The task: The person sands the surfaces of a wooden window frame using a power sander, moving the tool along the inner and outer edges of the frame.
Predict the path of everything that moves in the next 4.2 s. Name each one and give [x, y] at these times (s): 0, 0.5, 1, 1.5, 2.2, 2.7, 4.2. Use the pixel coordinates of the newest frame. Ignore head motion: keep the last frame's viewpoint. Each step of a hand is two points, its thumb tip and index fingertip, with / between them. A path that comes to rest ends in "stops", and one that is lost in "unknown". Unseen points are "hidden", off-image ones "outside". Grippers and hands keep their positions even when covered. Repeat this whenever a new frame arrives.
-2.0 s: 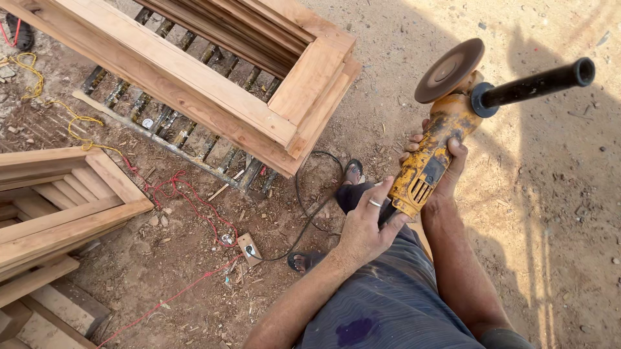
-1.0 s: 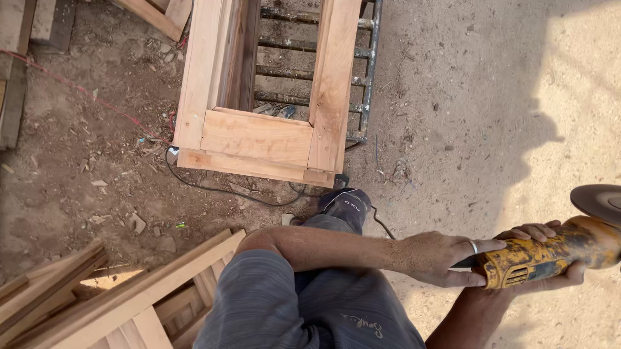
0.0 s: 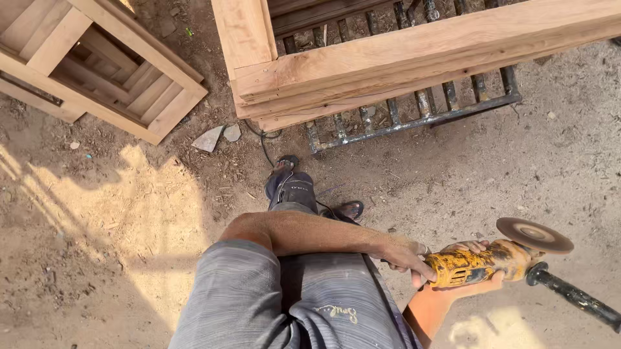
yellow corded angle grinder with sanding disc: [485, 264] [501, 212] [531, 154] [583, 61] [427, 41] [336, 77] [284, 42]
left hand: [433, 281]/[427, 270] [451, 244]/[441, 244] [373, 200]/[379, 181] [277, 118]/[272, 119] [281, 125]/[263, 115] [305, 138]/[287, 122] [262, 98]/[247, 83]
right hand: [510, 280]/[490, 257] [520, 216]/[495, 198] [551, 154]/[521, 139] [602, 57]/[567, 51] [416, 72]/[435, 14] [352, 103]/[332, 34] [288, 58]/[284, 18]

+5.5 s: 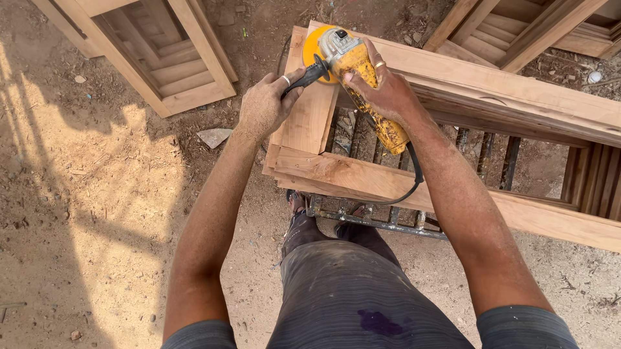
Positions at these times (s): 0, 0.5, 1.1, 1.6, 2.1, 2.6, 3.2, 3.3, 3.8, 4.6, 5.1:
yellow corded angle grinder with sanding disc: [357, 73] [341, 120] [285, 174] [360, 191] [334, 165] [336, 150] [348, 140] [338, 128] [362, 140] [349, 99] [396, 78]
left hand: [299, 92]/[301, 70] [287, 146]/[284, 125] [251, 217]/[235, 197] [309, 221]/[298, 197] [289, 199]/[275, 177] [298, 182]/[286, 162] [303, 164]/[293, 142] [298, 158]/[289, 138] [314, 162]/[307, 140] [299, 109]/[305, 88] [343, 74]/[358, 53]
right hand: [350, 79]/[372, 39] [333, 128]/[350, 86] [280, 190]/[294, 153] [358, 198]/[373, 159] [334, 173]/[345, 139] [341, 159]/[352, 125] [343, 141]/[357, 109] [340, 135]/[355, 105] [357, 136]/[372, 107] [347, 95]/[365, 71] [396, 68]/[414, 51]

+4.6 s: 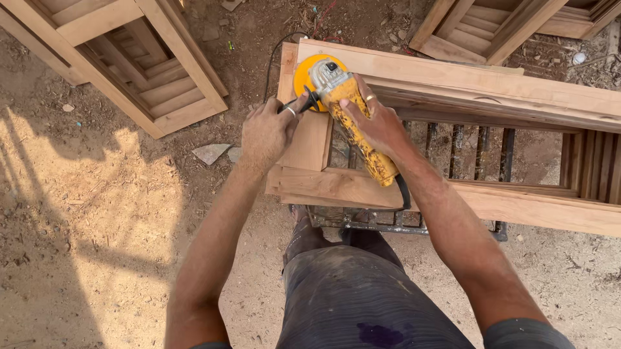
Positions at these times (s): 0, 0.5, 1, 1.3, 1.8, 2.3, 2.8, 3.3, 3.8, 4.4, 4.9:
yellow corded angle grinder with sanding disc: [347, 105] [393, 81] [504, 112] [499, 100] [365, 63] [354, 89] [333, 127] [318, 176] [342, 209] [337, 188] [332, 141]
left hand: [299, 118]/[303, 97] [340, 80]/[354, 58] [458, 93]/[480, 81] [458, 76]/[477, 69] [318, 67]/[325, 47] [305, 104]/[309, 81] [291, 149]/[289, 125] [277, 207]/[272, 183] [294, 238]/[289, 213] [291, 215]/[289, 191] [287, 163]/[288, 139]
right hand: [346, 102]/[361, 75] [393, 71]/[408, 53] [517, 105]/[527, 88] [507, 85]/[508, 68] [361, 48]/[373, 24] [348, 82]/[359, 57] [331, 124]/[337, 94] [310, 178]/[314, 139] [342, 220]/[349, 176] [334, 185]/[341, 155] [331, 138]/[339, 111]

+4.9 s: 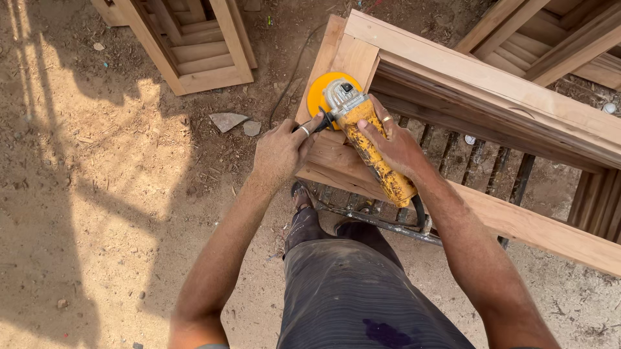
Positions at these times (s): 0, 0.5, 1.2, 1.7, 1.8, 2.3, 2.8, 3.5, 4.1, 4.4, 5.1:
yellow corded angle grinder with sanding disc: [362, 126] [387, 68] [507, 99] [570, 136] [585, 153] [519, 100] [385, 63] [334, 181] [377, 231] [402, 242] [480, 257]
left hand: [313, 139]/[319, 115] [335, 57]/[347, 38] [463, 71]/[483, 59] [539, 106]/[549, 98] [583, 113]/[577, 103] [480, 74]/[483, 69] [336, 59]/[343, 37] [284, 199]/[289, 173] [330, 241]/[337, 215] [349, 246]/[359, 221] [427, 251]/[447, 231]
right hand: [362, 122]/[374, 97] [387, 53]/[405, 37] [518, 86]/[529, 78] [589, 127]/[590, 121] [612, 142]/[588, 143] [536, 91]/[540, 82] [388, 50]/[405, 29] [336, 185]/[350, 152] [379, 233]/[397, 204] [397, 249]/[421, 213] [474, 266]/[497, 237]

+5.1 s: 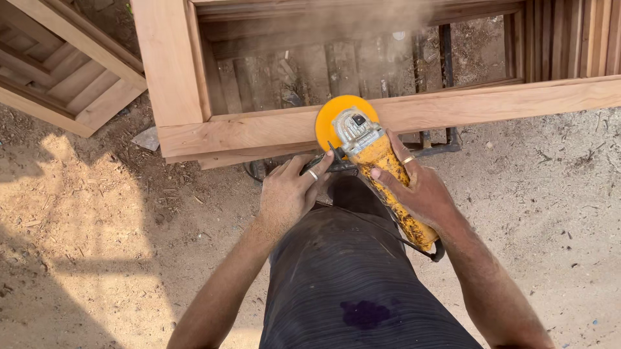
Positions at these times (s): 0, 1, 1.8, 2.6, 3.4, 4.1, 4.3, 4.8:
yellow corded angle grinder with sanding disc: [378, 163] [516, 140] [224, 125] [236, 128] [277, 126] [211, 87] [213, 110] [276, 134]
left hand: [327, 181]/[333, 154] [472, 127]/[498, 108] [199, 173]/[182, 141] [210, 182]/[193, 151] [239, 175]/[231, 139] [171, 128]/[164, 98] [178, 158]/[167, 129] [240, 182]/[229, 150]
right hand: [376, 174]/[396, 134] [533, 133]/[537, 114] [215, 125]/[215, 82] [231, 129]/[233, 89] [272, 125]/[277, 86] [197, 81]/[205, 41] [207, 109]/[213, 71] [276, 134]/[281, 96]

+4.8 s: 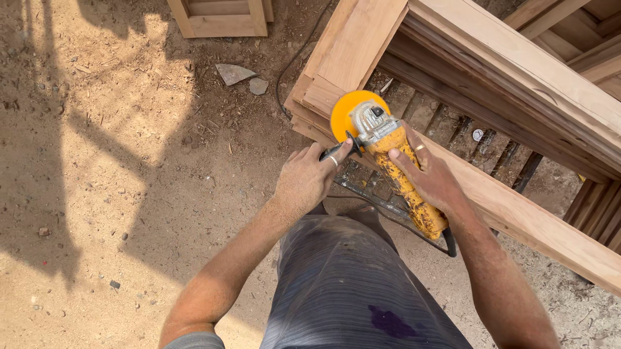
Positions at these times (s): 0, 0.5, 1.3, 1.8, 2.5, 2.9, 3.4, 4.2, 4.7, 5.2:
yellow corded angle grinder with sanding disc: [393, 155] [379, 138] [420, 16] [475, 55] [560, 127] [602, 164] [619, 178] [455, 35] [413, 19] [381, 60]
left hand: [335, 171]/[350, 142] [320, 157]/[339, 126] outside [428, 26]/[454, 14] [518, 87]/[545, 83] [560, 120]/[590, 123] [602, 139]/[618, 143] [402, 16]/[425, 3] [357, 12]/outside [328, 66]/[342, 44]
right hand: [394, 155]/[407, 127] [377, 138]/[391, 107] outside [489, 41]/[503, 36] [586, 115]/[592, 111] outside outside [466, 21]/[480, 12] [420, 2]/outside [384, 54]/[396, 35]

